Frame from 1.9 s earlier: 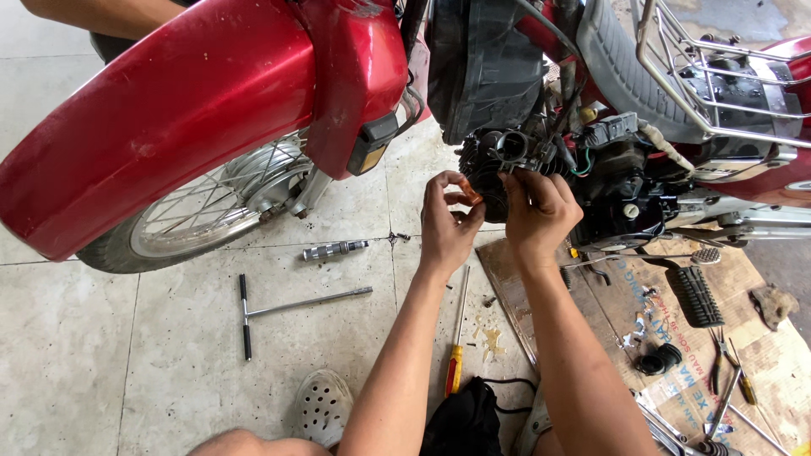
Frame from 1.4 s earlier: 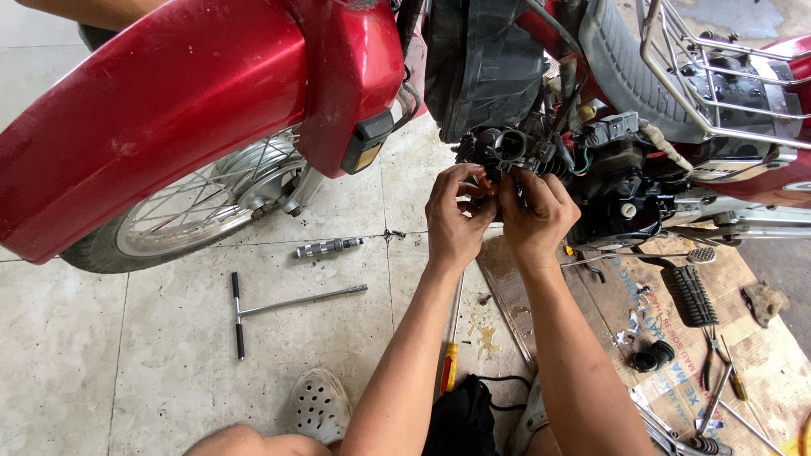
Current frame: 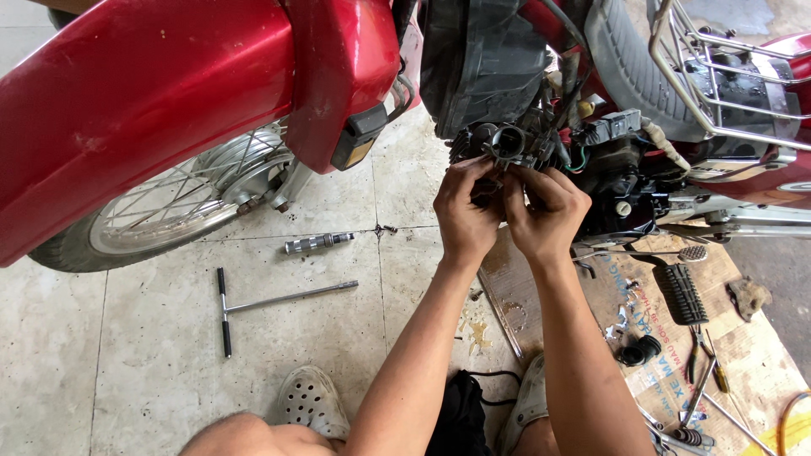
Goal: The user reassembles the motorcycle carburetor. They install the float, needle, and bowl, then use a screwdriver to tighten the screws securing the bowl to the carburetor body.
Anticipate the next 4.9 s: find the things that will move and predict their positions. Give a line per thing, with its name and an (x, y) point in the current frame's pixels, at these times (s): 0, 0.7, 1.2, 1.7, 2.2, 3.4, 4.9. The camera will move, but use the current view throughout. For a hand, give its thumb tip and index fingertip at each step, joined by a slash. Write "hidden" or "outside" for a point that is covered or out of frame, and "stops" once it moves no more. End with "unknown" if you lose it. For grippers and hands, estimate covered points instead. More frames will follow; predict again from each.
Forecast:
left hand: (507, 179)/(494, 170) (522, 180)/(483, 160) stops
right hand: (510, 182)/(510, 181) (525, 186)/(521, 182) (562, 214)/(560, 217) (469, 347)/(457, 338) (453, 362)/(444, 356) (472, 234)/(472, 214) (521, 259)/(567, 229)

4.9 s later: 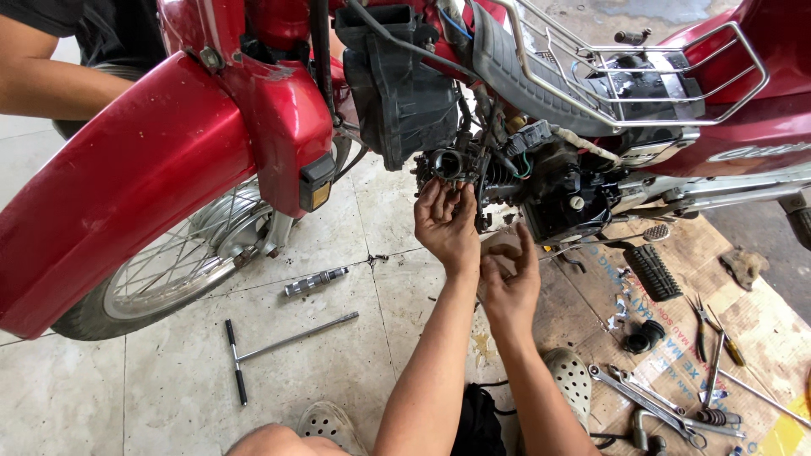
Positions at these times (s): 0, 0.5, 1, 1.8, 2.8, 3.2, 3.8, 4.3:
small metal float pin: hidden (492, 242) (486, 220) (469, 193) (464, 190) (466, 188) hidden hidden
right hand: (489, 264)/(525, 229) (498, 252)/(505, 241) (497, 235)/(512, 215) (471, 202)/(498, 165) (465, 197)/(498, 166) (463, 195)/(497, 179) (443, 242)/(493, 198) (438, 236)/(500, 190)

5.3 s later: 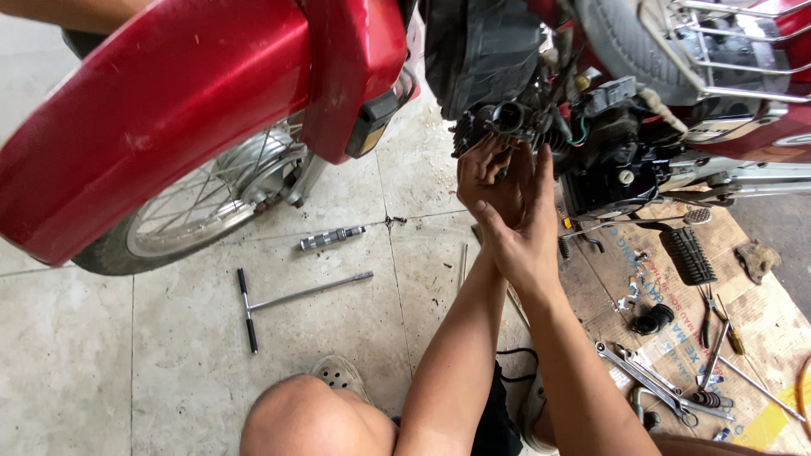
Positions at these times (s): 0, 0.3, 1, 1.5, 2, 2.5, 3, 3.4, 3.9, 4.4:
orange carburetor float: (506, 144) (507, 147) (507, 145) (506, 147) (511, 147) (507, 144) (502, 144) (504, 149) (506, 155) (492, 154)
left hand: (531, 162)/(502, 152) (518, 156)/(496, 148) (516, 160)/(486, 145) (516, 159)/(486, 148) (518, 162)/(492, 145) (516, 166)/(491, 148) (506, 163)/(494, 149) (510, 175)/(493, 145) (513, 170)/(486, 153) (480, 166)/(468, 154)
right hand: (478, 210)/(548, 152) (513, 182)/(541, 154) (516, 156)/(551, 144) (519, 157)/(561, 140) (521, 173)/(552, 141) (505, 191)/(557, 141) (496, 190)/(569, 135) (507, 194)/(559, 132) (526, 185)/(538, 170) (503, 182)/(504, 170)

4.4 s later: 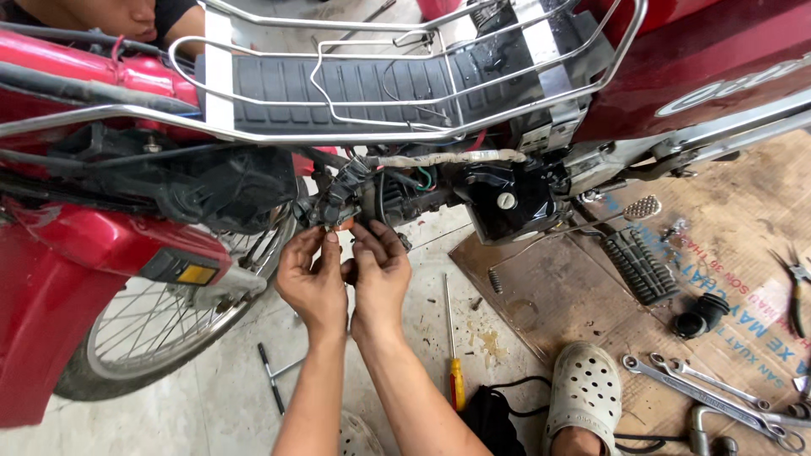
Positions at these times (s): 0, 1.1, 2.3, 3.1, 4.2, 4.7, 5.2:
left hand: (331, 242)/(315, 235) (342, 231)/(327, 230) (326, 239)/(329, 235) (296, 249)/(295, 243) (318, 243)/(322, 232) stops
right hand: (356, 251)/(371, 230) (350, 229)/(345, 219) (345, 231)/(340, 218) (347, 231)/(341, 221) (354, 247)/(350, 223) (345, 254)/(348, 223) (348, 250)/(351, 226)

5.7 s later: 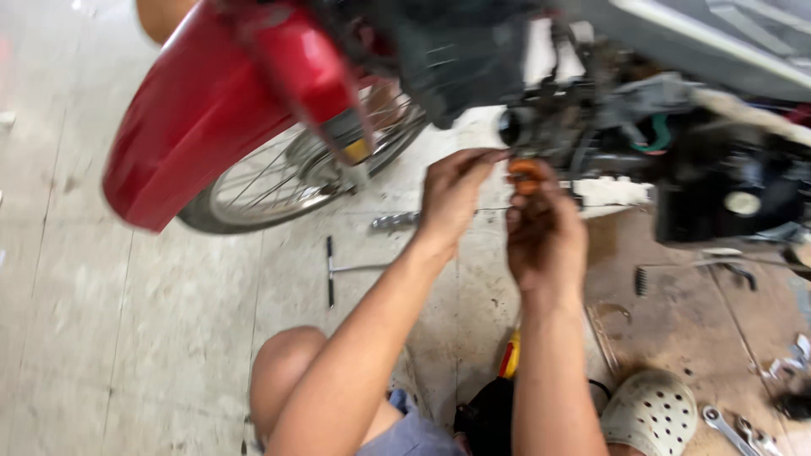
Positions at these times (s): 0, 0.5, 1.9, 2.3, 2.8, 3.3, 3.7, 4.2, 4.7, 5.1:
orange carburetor float: (526, 175) (530, 182) (537, 188) (532, 188) (489, 191) (496, 199) (489, 201) (497, 197) stops
left hand: (496, 160)/(501, 154) (522, 161)/(522, 162) (524, 165)/(529, 160) (511, 187)/(514, 186) (486, 216)/(485, 212) (498, 233)/(496, 187) (491, 223)/(498, 191) (493, 223)/(506, 202) (493, 227)/(495, 189) (497, 215)/(491, 178)
right hand: (542, 191)/(528, 168) (554, 198)/(548, 174) (549, 204)/(550, 174) (549, 205)/(544, 178) (494, 216)/(490, 198) (499, 212)/(500, 206) (492, 210)/(491, 208) (491, 219)/(494, 216) (497, 210)/(492, 209) (508, 208)/(505, 204)

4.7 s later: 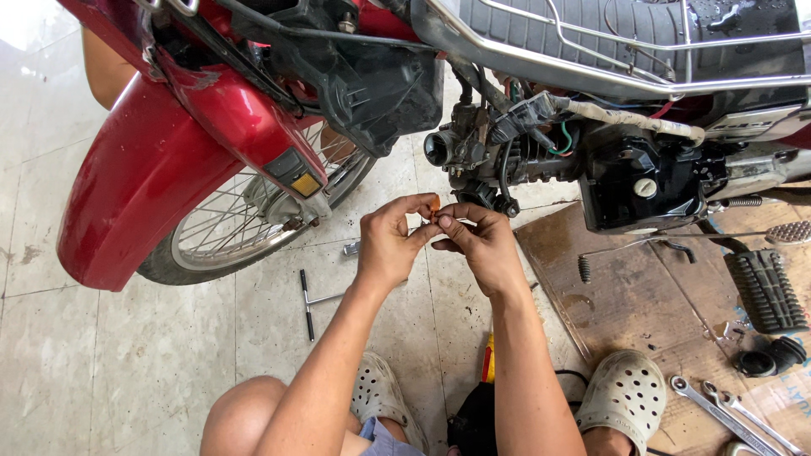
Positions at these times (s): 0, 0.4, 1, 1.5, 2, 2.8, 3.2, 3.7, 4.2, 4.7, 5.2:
orange carburetor float: (432, 209) (435, 208) (455, 196) (461, 188) (463, 182) (461, 178) (463, 176) stops
left hand: (439, 237)/(434, 203) (441, 226)/(432, 194) (443, 213)/(450, 191) (442, 209)/(453, 194) (444, 200)/(453, 187) (445, 188)/(449, 184) (449, 184)/(448, 183) (452, 179)/(448, 182) (450, 183)/(457, 179) (449, 176)/(448, 176) (449, 182)/(448, 182)
right hand: (440, 221)/(437, 221) (449, 218)/(447, 215) (462, 217)/(471, 190) (461, 208)/(476, 181) (466, 200)/(477, 180) (462, 196)/(475, 180) (465, 191)/(479, 177) (467, 189)/(482, 172) (453, 194)/(467, 182) (453, 189)/(465, 177) (453, 186)/(464, 177)

